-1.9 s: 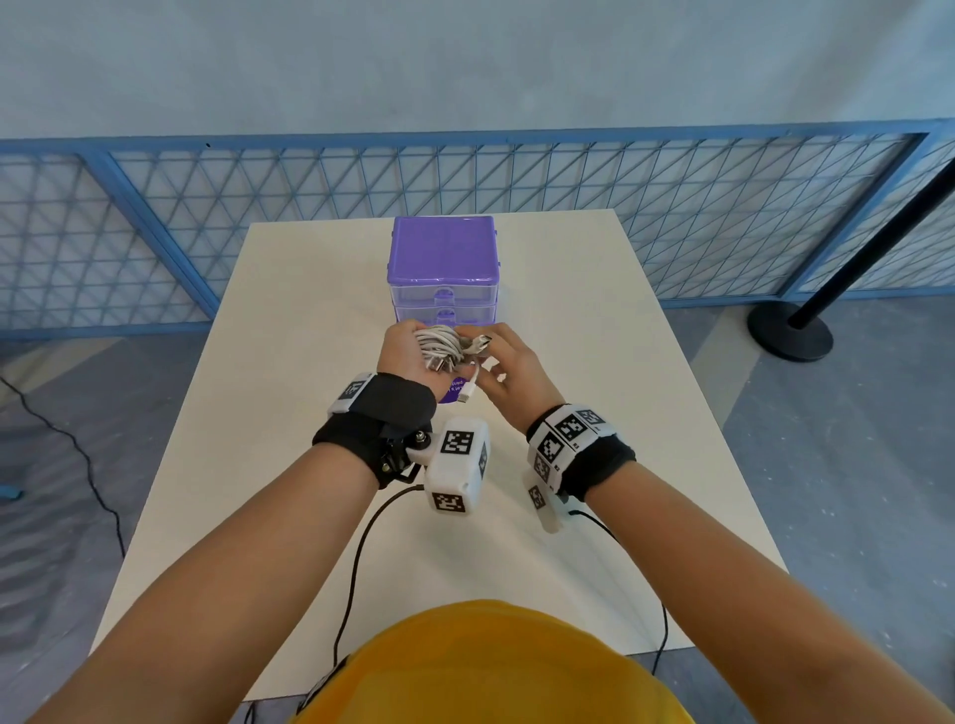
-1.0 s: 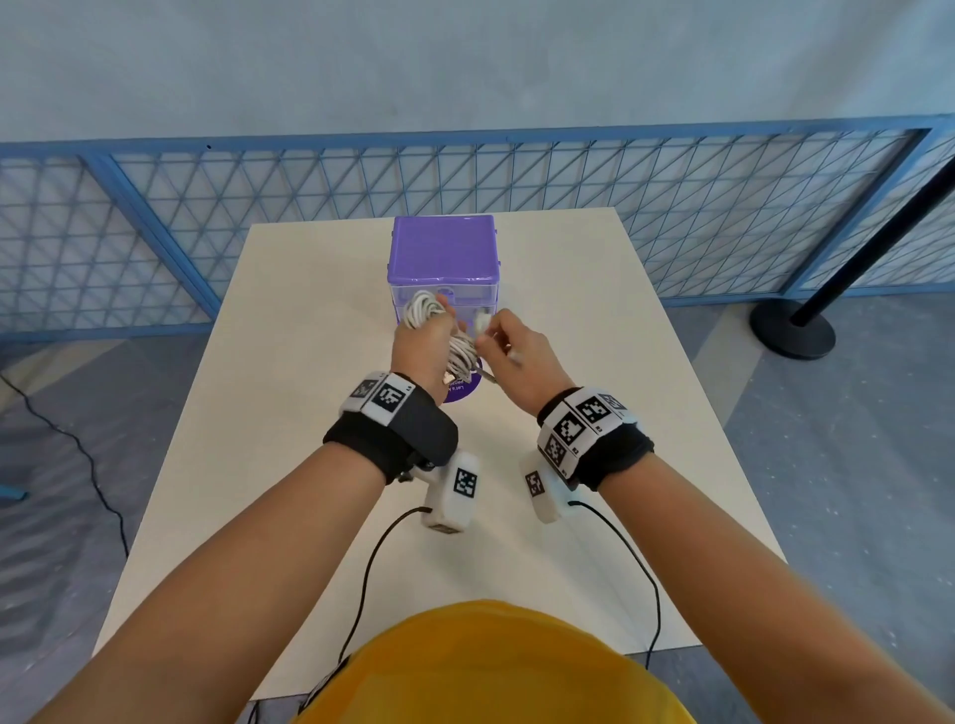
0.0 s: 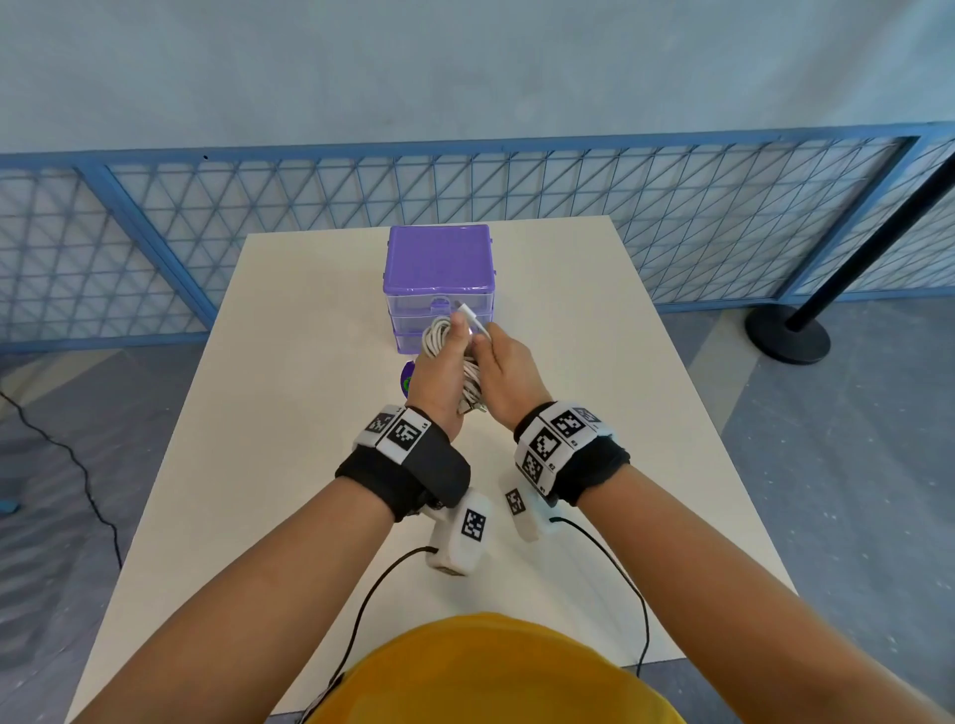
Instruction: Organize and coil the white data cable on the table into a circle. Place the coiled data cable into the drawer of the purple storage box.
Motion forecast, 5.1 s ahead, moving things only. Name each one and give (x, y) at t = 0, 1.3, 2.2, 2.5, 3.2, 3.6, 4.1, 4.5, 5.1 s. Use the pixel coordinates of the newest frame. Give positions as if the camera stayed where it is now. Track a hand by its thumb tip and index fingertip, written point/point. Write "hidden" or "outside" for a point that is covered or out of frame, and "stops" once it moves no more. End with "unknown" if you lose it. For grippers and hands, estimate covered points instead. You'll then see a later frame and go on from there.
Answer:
white data cable: (455, 355) (454, 370) (457, 386) (448, 390) (438, 396) (427, 369) (394, 348) (399, 359) (412, 368)
left hand: (462, 316)/(480, 332) (442, 323)/(480, 328) (467, 346)/(476, 352) (456, 353)/(460, 355) (447, 386)/(444, 371) (442, 356)/(441, 349) (404, 339)/(404, 336) (412, 345)/(412, 347) (425, 350)/(425, 352)
right hand: (477, 331)/(469, 355) (454, 339)/(465, 348) (462, 356)/(457, 367) (459, 372)/(444, 378) (450, 388)/(444, 384) (458, 367)/(444, 363) (448, 318)/(441, 306) (456, 333)/(442, 305) (476, 342)/(465, 322)

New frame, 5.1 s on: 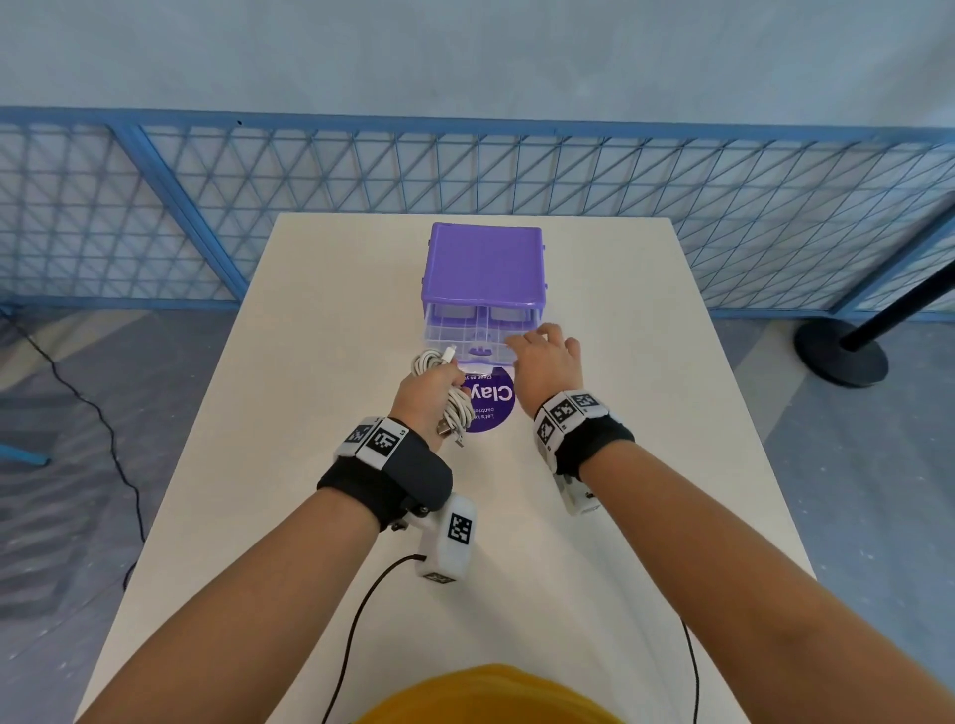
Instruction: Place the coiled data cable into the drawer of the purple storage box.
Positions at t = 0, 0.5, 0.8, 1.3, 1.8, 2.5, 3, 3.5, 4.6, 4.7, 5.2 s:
white data cable: (448, 394) (454, 408) (453, 404) (470, 339) (497, 331) (506, 330) (501, 344) (503, 320) (495, 310) stops
clear plastic drawer: (480, 337) (482, 362) (484, 360) (492, 344) (492, 344) (492, 344) (492, 344) (492, 344) (491, 336) stops
left hand: (464, 376)/(463, 378) (474, 389)/(471, 391) (470, 382)/(470, 383) (484, 327)/(476, 329) (510, 343)/(478, 318) (518, 336)/(495, 317) (497, 361)/(507, 340) (496, 333)/(494, 325) (517, 379)/(500, 314) (518, 376)/(501, 312) (514, 376)/(499, 323)
right hand: (520, 368)/(509, 342) (512, 395)/(512, 373) (523, 375)/(540, 362) (533, 375)/(542, 360) (527, 320)/(525, 284) (531, 299)/(515, 288) (532, 296)/(518, 287) (531, 297)/(520, 289) (532, 293)/(519, 287) (532, 293)/(519, 287) (539, 274)/(549, 255)

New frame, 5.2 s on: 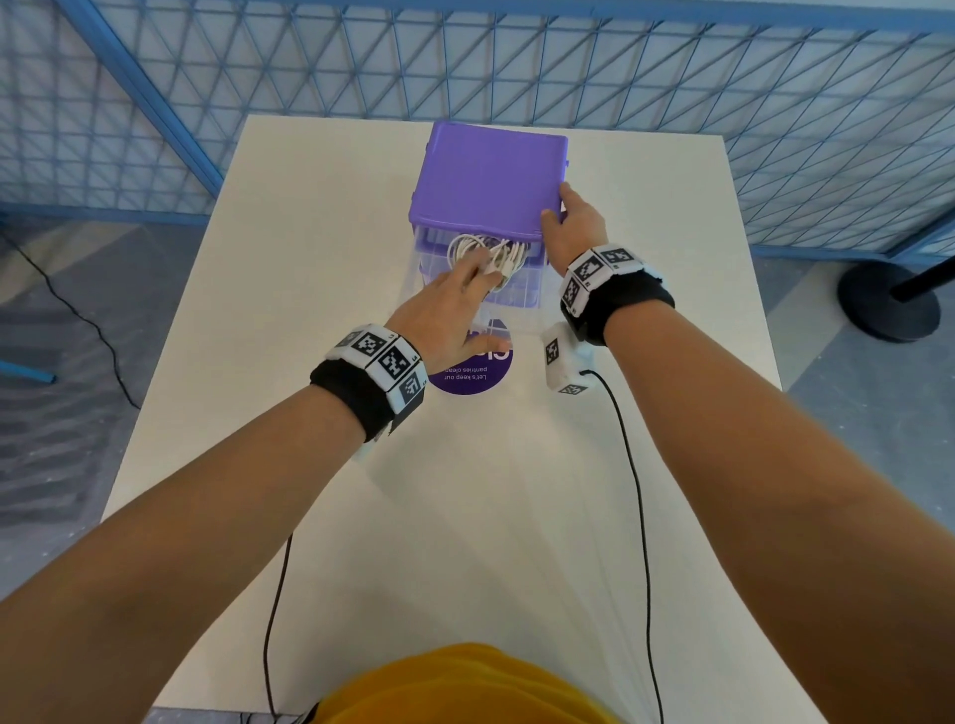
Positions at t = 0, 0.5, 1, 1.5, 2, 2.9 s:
clear plastic drawer: (477, 291) (473, 275) (476, 279) (476, 279) (476, 267) (478, 256)
left hand: (507, 341)/(495, 272) (511, 305)/(507, 259) (494, 299)/(474, 249) (495, 295)/(477, 264) (488, 287)/(469, 292) (484, 253)/(484, 293)
right hand: (548, 211)/(564, 185) (553, 212)/(562, 183) (550, 212)/(560, 183) (550, 213)/(560, 184) (547, 214)/(558, 187) (550, 211)/(555, 203)

